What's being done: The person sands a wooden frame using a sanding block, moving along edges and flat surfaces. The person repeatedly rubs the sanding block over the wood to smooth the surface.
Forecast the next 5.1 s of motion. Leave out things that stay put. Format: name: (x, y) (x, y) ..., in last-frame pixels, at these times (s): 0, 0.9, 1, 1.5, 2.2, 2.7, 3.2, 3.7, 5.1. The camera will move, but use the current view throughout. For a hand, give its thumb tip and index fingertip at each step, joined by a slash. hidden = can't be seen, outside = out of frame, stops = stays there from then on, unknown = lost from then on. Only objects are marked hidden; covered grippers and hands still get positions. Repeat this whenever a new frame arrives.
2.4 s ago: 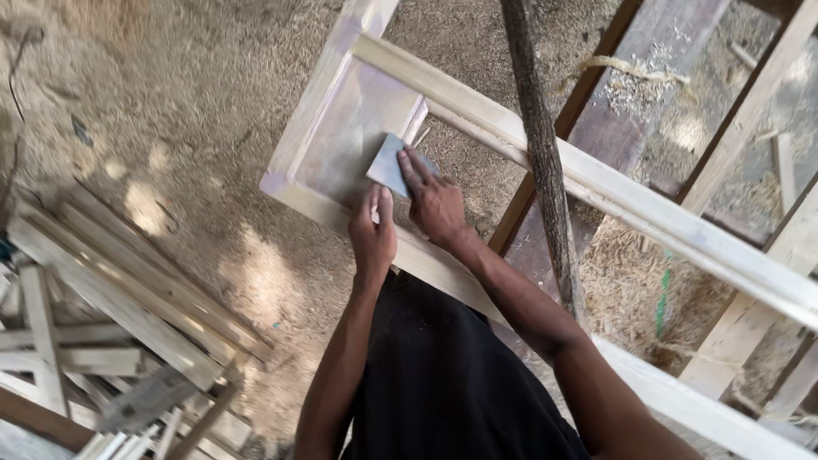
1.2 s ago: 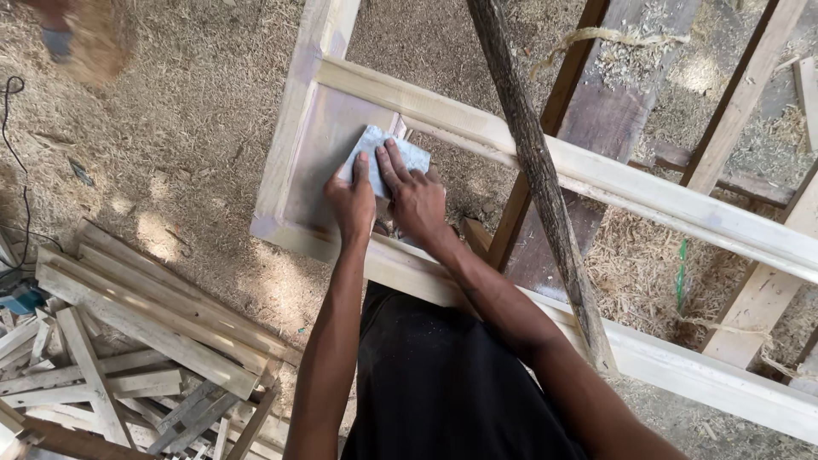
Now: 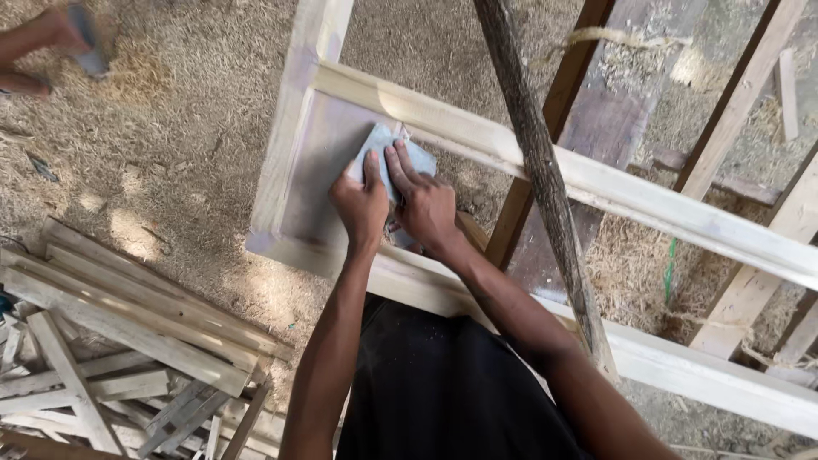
flat gray metal scraper: (390, 161) (393, 165) (392, 159) (400, 180) (408, 171) (408, 174) (409, 185) (414, 166) (413, 182)
left hand: (369, 152)/(366, 150) (373, 155)/(372, 152) (374, 154)/(373, 152) (389, 180)/(390, 179) (403, 172)/(403, 179) (408, 185)/(406, 182) (419, 187)/(418, 179) (421, 177)/(419, 169) (426, 191)/(422, 179)
right hand: (397, 196)/(388, 149) (398, 196)/(391, 151) (395, 198)/(391, 150) (398, 202)/(399, 169) (399, 202)/(406, 165) (397, 205)/(409, 169) (400, 206)/(412, 173) (402, 196)/(416, 160) (407, 198)/(412, 171)

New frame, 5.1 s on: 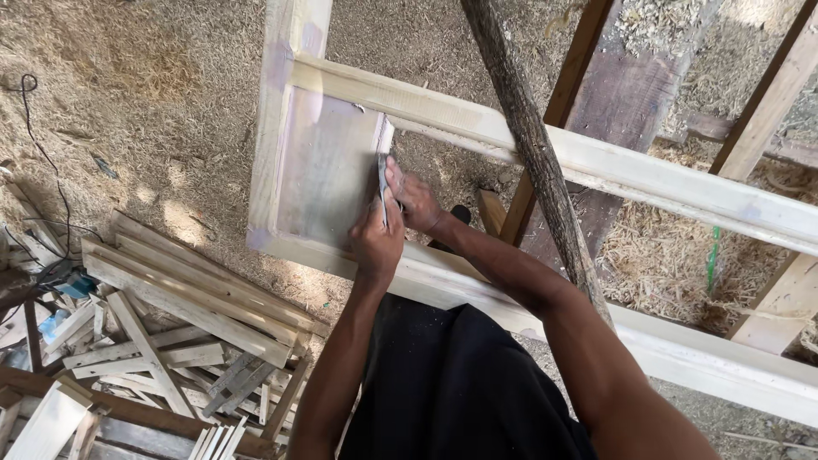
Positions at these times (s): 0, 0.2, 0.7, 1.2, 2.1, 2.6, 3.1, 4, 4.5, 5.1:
flat gray metal scraper: (383, 183) (383, 182) (380, 187) (376, 178) (382, 207) (384, 209) (378, 207) (374, 180) (378, 177) (376, 169)
left hand: (388, 193)/(384, 181) (385, 190)/(384, 180) (367, 192)/(370, 192) (354, 174)/(358, 178) (360, 206)/(371, 200) (360, 205)/(373, 202) (354, 197)/(367, 196) (352, 177)/(366, 173) (355, 173)/(367, 170) (355, 168)/(368, 161)
right hand: (388, 196)/(387, 169) (389, 194)/(387, 167) (398, 212)/(377, 173) (400, 201)/(369, 162) (385, 241)/(356, 198) (378, 238)/(354, 194) (377, 235)/(348, 192) (375, 196)/(347, 169) (377, 191)/(353, 162) (367, 186)/(351, 161)

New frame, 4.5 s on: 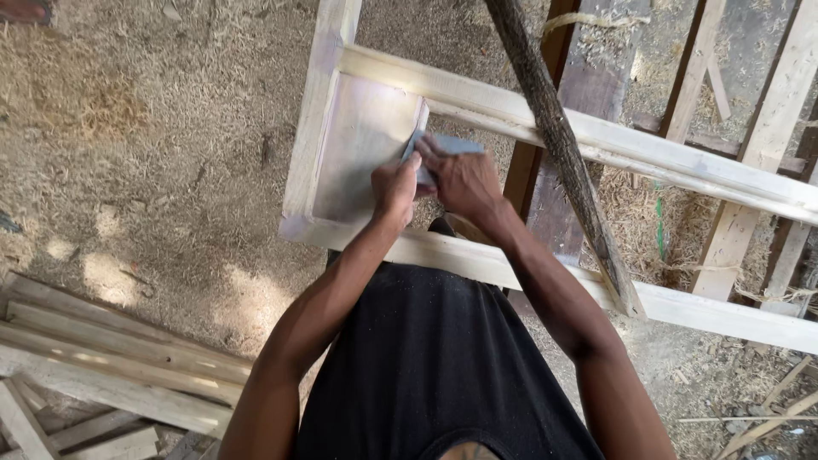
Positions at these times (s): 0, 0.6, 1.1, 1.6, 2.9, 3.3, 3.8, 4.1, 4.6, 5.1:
left hand: (417, 152)/(421, 153) (416, 147)/(422, 146) (419, 150)/(422, 149) (419, 138)/(426, 143) stops
right hand: (443, 164)/(419, 140) (434, 160)/(418, 138) (436, 162)/(417, 135) (433, 160)/(420, 130) (427, 169)/(423, 130) (433, 162)/(421, 131) (433, 164)/(421, 129) (436, 162)/(421, 127) (434, 163)/(426, 127) (425, 166)/(425, 126)

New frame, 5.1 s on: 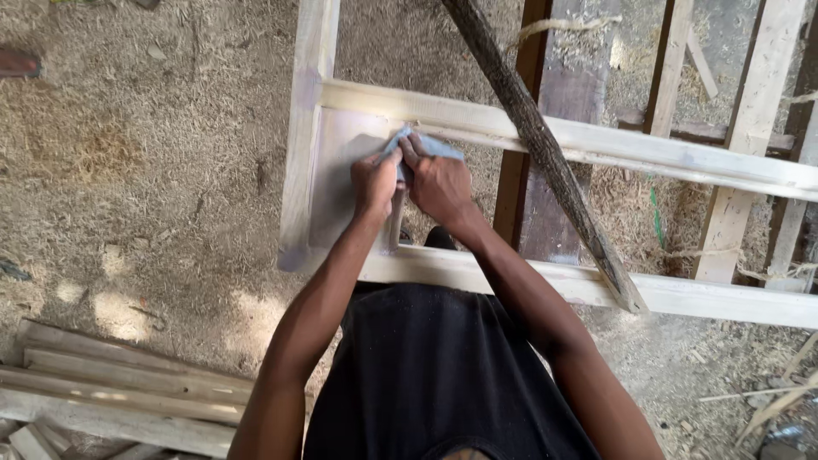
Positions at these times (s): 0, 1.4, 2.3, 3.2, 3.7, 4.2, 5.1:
flat gray metal scraper: (419, 151) (410, 144) (422, 149) (480, 169) (478, 172) (436, 180) (439, 183)
left hand: (398, 148)/(401, 152) (399, 142)/(402, 147) (402, 144)/(404, 148) (437, 170)/(443, 150) (421, 167)/(409, 130) (400, 168)/(420, 189) (403, 177)/(412, 179)
right hand: (408, 176)/(404, 137) (406, 173)/(407, 132) (404, 180)/(412, 134) (478, 191)/(471, 174) (475, 193)/(469, 180) (433, 201)/(418, 162) (429, 199)/(409, 166)

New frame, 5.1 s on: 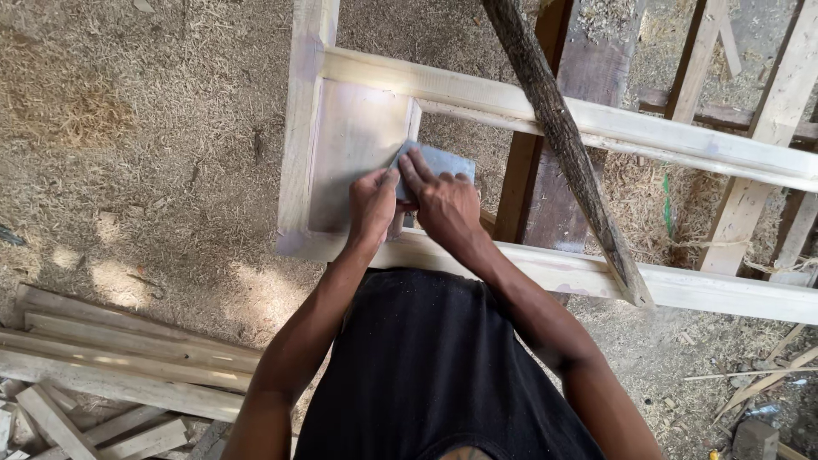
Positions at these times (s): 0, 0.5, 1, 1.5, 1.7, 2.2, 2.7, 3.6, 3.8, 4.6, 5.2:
flat gray metal scraper: (432, 172) (428, 169) (431, 162) (431, 151) (429, 145) (428, 170) (426, 205) (439, 192) (440, 196) (446, 203) (418, 201)
left hand: (394, 166)/(405, 168) (392, 163)/(401, 164) (394, 155)/(404, 160) (396, 147)/(401, 148) (395, 141)/(403, 142) (328, 134)/(335, 138) (313, 174)/(288, 161) (353, 215)/(353, 218) (425, 241)/(435, 249) (432, 229)/(446, 239) (325, 206)/(312, 220)
right hand: (422, 189)/(401, 155) (412, 188)/(399, 148) (420, 174)/(402, 141) (422, 168)/(405, 135) (411, 172)/(406, 130) (439, 185)/(409, 154) (430, 219)/(407, 186) (449, 202)/(440, 198) (446, 199)/(437, 195) (437, 197)/(442, 193) (405, 197)/(404, 193)

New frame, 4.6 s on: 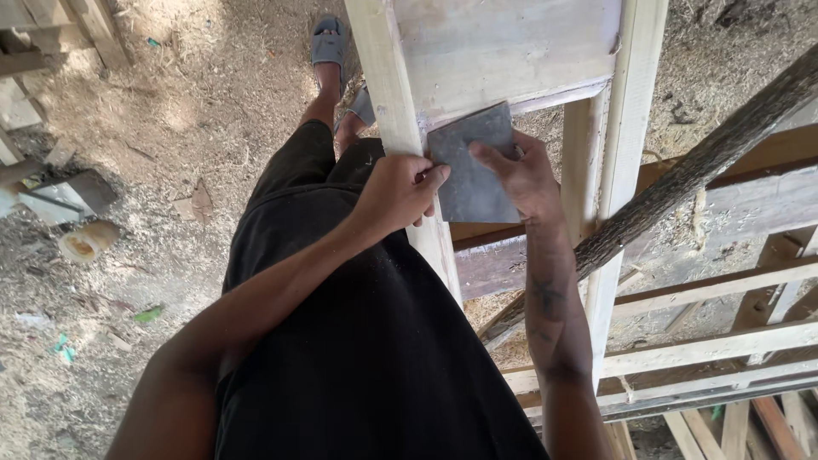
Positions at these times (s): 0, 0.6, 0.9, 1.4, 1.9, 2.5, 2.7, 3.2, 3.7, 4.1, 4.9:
flat gray metal scraper: (474, 165) (476, 139) (496, 133) (452, 88) (434, 88) (422, 89) (421, 88) (425, 84) (485, 96) (502, 88) (620, 121)
left hand: (447, 172)/(438, 191) outside outside outside/(389, 11) outside/(386, 8) outside/(387, 2) outside/(385, 1) outside/(394, 11) outside outside/(392, 17) unknown
right hand: (481, 152)/(482, 152) (477, 120)/(477, 114) (490, 127)/(489, 125) (453, 87)/(447, 85) (432, 89)/(427, 86) (421, 89)/(415, 85) (419, 87)/(412, 85) (427, 84)/(415, 82) (470, 82)/(484, 71) (490, 76)/(498, 60) (638, 118)/(644, 121)

